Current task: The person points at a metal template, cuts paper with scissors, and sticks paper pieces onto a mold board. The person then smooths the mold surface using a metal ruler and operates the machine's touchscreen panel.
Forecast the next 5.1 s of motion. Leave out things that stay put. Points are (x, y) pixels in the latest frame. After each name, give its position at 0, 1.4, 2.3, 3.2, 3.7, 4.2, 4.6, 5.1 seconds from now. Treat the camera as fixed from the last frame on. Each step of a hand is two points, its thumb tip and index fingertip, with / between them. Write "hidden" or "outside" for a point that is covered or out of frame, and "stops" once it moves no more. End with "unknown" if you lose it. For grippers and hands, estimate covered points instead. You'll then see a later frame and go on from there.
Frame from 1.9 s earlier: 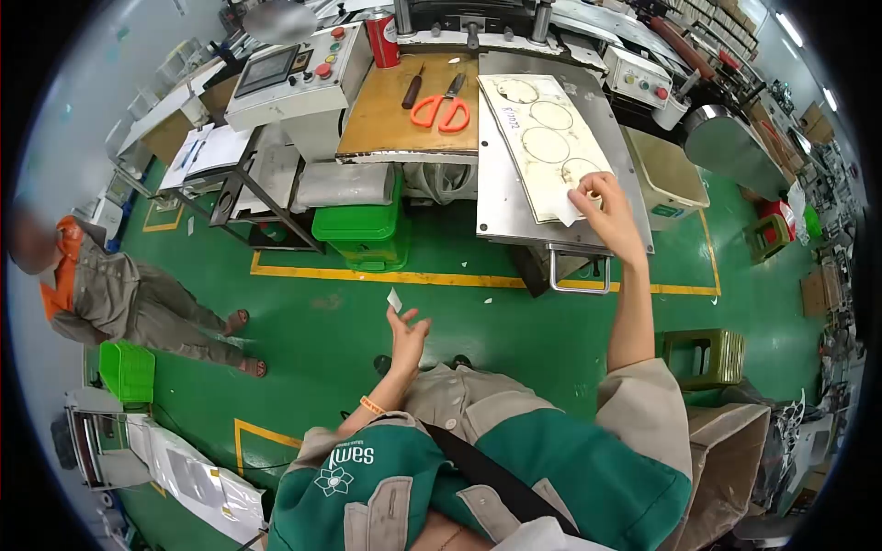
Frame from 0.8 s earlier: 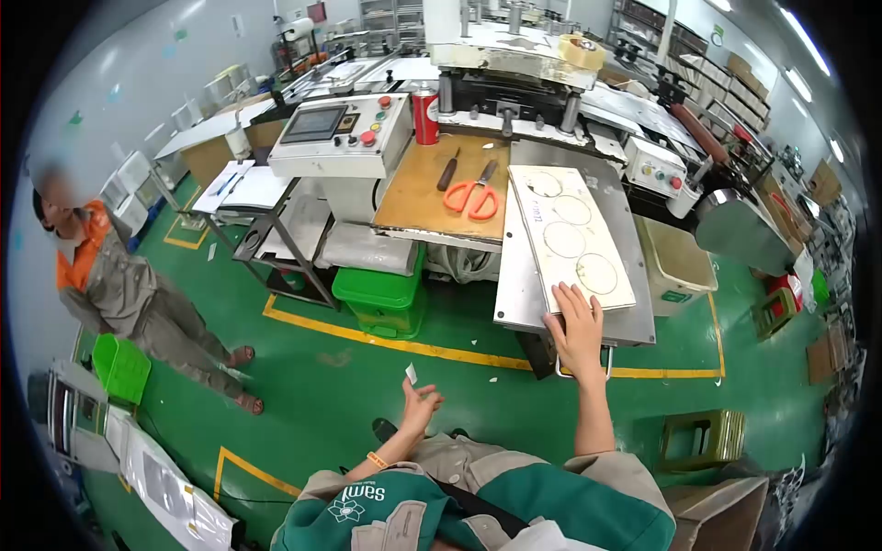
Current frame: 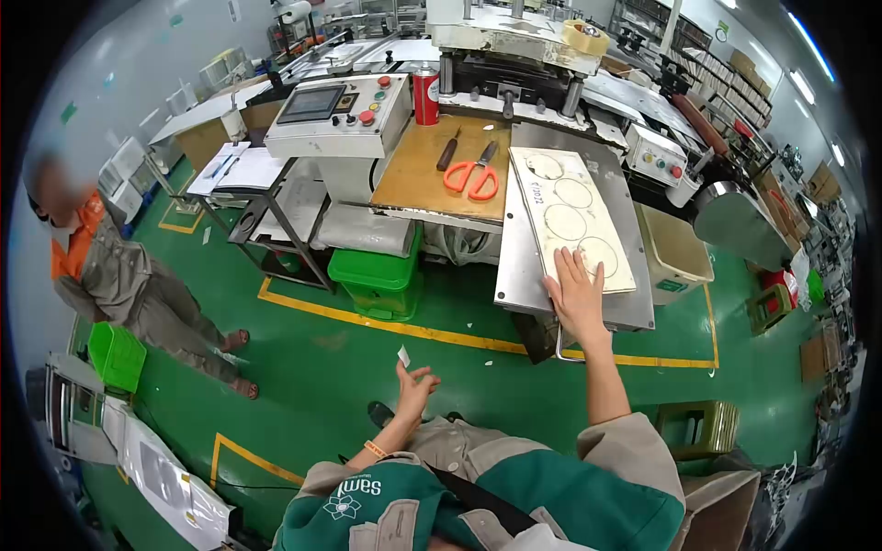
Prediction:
cream mold board with four rings: (569, 215) (556, 217) (555, 218) (553, 233) (551, 238) (562, 226) (578, 232) (584, 220)
small white paper square: (404, 357) (403, 361) (431, 367) (353, 468) (335, 472) (380, 450) (469, 399) (477, 375)
left hand: (431, 376)/(402, 358) (430, 380)/(401, 363) (441, 384)/(430, 366) (366, 485)/(354, 468) (347, 489)/(337, 468) (390, 467)/(378, 446) (482, 418)/(467, 398) (492, 391)/(474, 373)
right hand: (548, 278)/(562, 251) (553, 285)/(560, 268) (563, 290)/(562, 280) (558, 296)/(565, 273) (555, 303)/(565, 285) (559, 277)/(559, 262) (570, 290)/(567, 278) (579, 287)/(578, 281)

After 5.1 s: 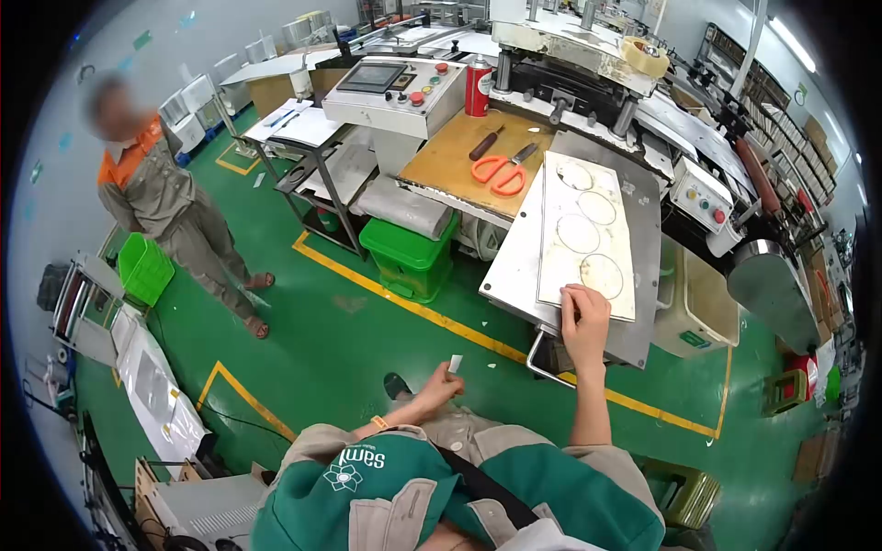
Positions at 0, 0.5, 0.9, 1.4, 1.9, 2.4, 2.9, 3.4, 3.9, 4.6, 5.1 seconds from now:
small white paper square: (455, 364) (473, 355) (473, 358) (468, 357) (411, 270) (520, 305) (522, 307) (522, 308) (522, 307) (524, 303) (520, 297)
left hand: (463, 382)/(454, 361) (477, 373)/(468, 352) (478, 377)/(465, 357) (475, 375)/(464, 356) (440, 307)/(412, 279) (512, 343)/(516, 300) (507, 342)/(516, 302) (506, 342)/(518, 302) (506, 342)/(517, 302) (500, 340)/(514, 302) (489, 324)/(511, 288)
right hand: (567, 298)/(567, 292) (553, 299)/(563, 274) (554, 297)/(566, 273) (567, 293)/(570, 280) (568, 294)/(569, 282) (570, 294)/(570, 284) (571, 295)/(571, 284) (571, 295)/(571, 284) (566, 296)/(571, 281) (541, 292)/(558, 264) (601, 296)/(611, 291)

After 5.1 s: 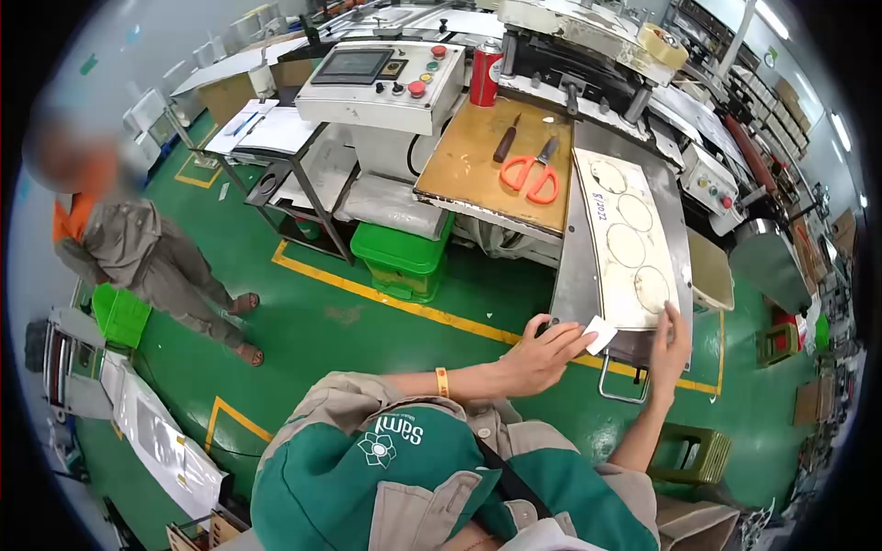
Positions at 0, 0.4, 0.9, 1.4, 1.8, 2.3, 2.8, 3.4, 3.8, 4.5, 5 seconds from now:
cream mold board with four rings: (628, 237) (625, 238) (636, 241) (642, 246) stops
small white paper square: (599, 335) hidden hidden hidden hidden hidden hidden (626, 271) (627, 286) (619, 292) (621, 294)
small white paper scrap: hidden hidden hidden hidden hidden hidden hidden (637, 304) (640, 297) (639, 292) (683, 211)
left hand: (564, 363)/(593, 329) (620, 314)/(597, 247) (644, 313)/(612, 255) (646, 280)/(608, 230) (643, 286)/(609, 234) (634, 284)/(605, 235) (637, 288)/(606, 237) (629, 314)/(626, 274) (623, 316)/(629, 286) stops
right hand: (663, 317)/(668, 308) (676, 307)/(681, 296) (679, 311)/(683, 302) (680, 317)/(679, 308) (686, 319)/(683, 312) (683, 318)/(682, 311) (687, 319)/(685, 315) (640, 323)/(644, 299) (646, 310)/(646, 308) (644, 322)/(646, 319) (685, 215)/(689, 216)

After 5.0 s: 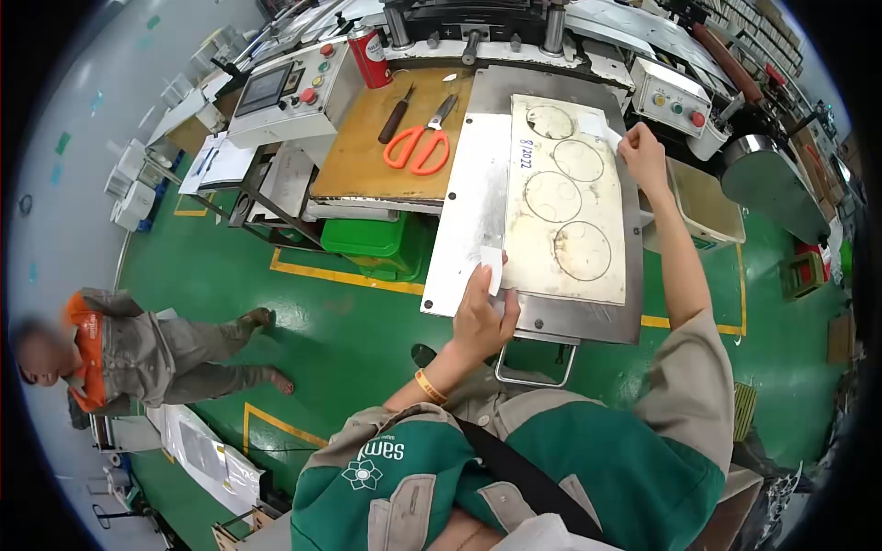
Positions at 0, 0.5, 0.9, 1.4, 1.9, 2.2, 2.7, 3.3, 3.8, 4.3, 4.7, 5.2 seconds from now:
small white paper square: (491, 267) (516, 279) (520, 277) (520, 277) (476, 266) (337, 300) hidden hidden hidden hidden hidden (389, 310)
small white paper scrap: (612, 139) (585, 124) hidden hidden hidden hidden (594, 121) (588, 118) (586, 120) (584, 120) (584, 117) hidden
left hand: (508, 292)/(485, 265) (519, 303)/(508, 270) (515, 300)/(504, 276) (515, 301)/(501, 276) (492, 297)/(457, 270) (373, 306)/(342, 304) (411, 359)/(391, 348) (394, 369)/(375, 354) (396, 369)/(379, 350) (396, 369)/(381, 347) (391, 369)/(377, 347) (396, 336)/(386, 315)
right hand: (616, 144)/(622, 144) (584, 132)/(586, 130) (582, 129)/(585, 129) (584, 126)/(590, 127) (587, 130)/(588, 128) (591, 131)/(593, 129) (597, 126)/(600, 133) (589, 129)/(594, 130) stops

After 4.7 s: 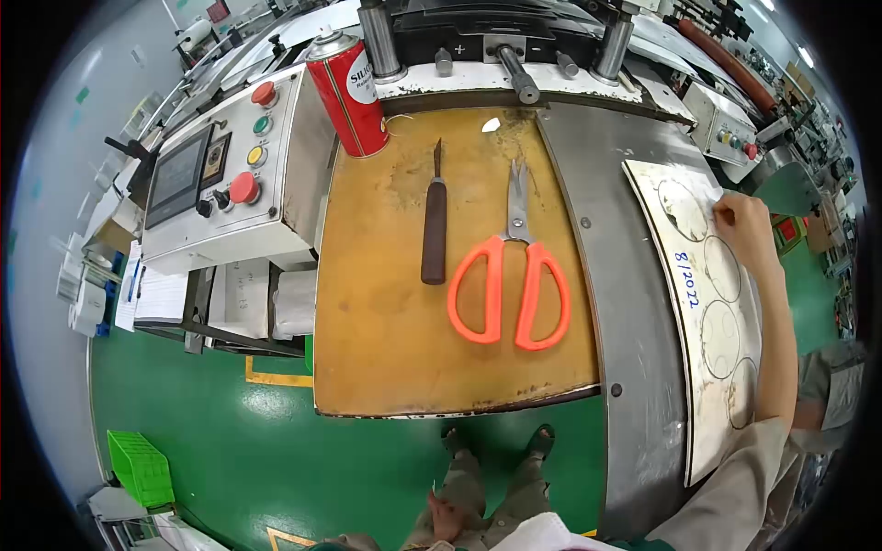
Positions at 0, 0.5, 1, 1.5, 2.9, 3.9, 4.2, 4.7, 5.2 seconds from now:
small white paper square: hidden (435, 448) (472, 435) (479, 444) (361, 472) hidden hidden hidden outside
small white paper scrap: (715, 198) hidden hidden hidden (713, 203) (703, 185) (701, 181) (719, 186) (752, 229)
left hand: (459, 509)/(431, 489) (454, 476)/(433, 455) (471, 461)/(468, 437) (471, 467)/(474, 447) (393, 476)/(361, 474) outside unknown
right hand: (721, 213)/(722, 209) (720, 214)/(722, 211) (726, 213)/(730, 215) (728, 211)/(730, 216) (718, 214)/(717, 211) (708, 198)/(701, 187) (711, 180)/(705, 180) (718, 191)/(718, 189) (759, 233)/(747, 201)

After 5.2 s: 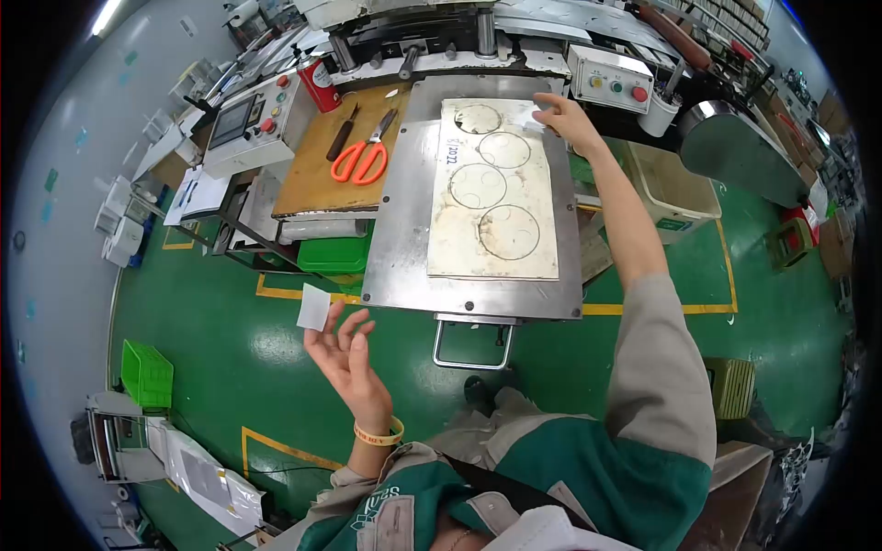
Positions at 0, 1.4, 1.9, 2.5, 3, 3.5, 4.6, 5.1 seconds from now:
small white paper square: (314, 307) (749, 402) (777, 387) (608, 148) (517, 117) (509, 114) stops
small white paper scrap: (535, 121) (792, 476) hidden hidden hidden hidden hidden hidden
left hand: (351, 337)/(314, 309) (750, 403)/(749, 397) (773, 399)/(772, 385) (500, 382)/(465, 323) (342, 357)/(328, 325) unknown
right hand: (532, 120)/(534, 104) (791, 481)/(789, 480) (775, 399)/(770, 394) (619, 163)/(614, 174) (517, 114)/(532, 118) (509, 136)/(510, 121) (512, 119)/(516, 120) (515, 116)/(521, 115)

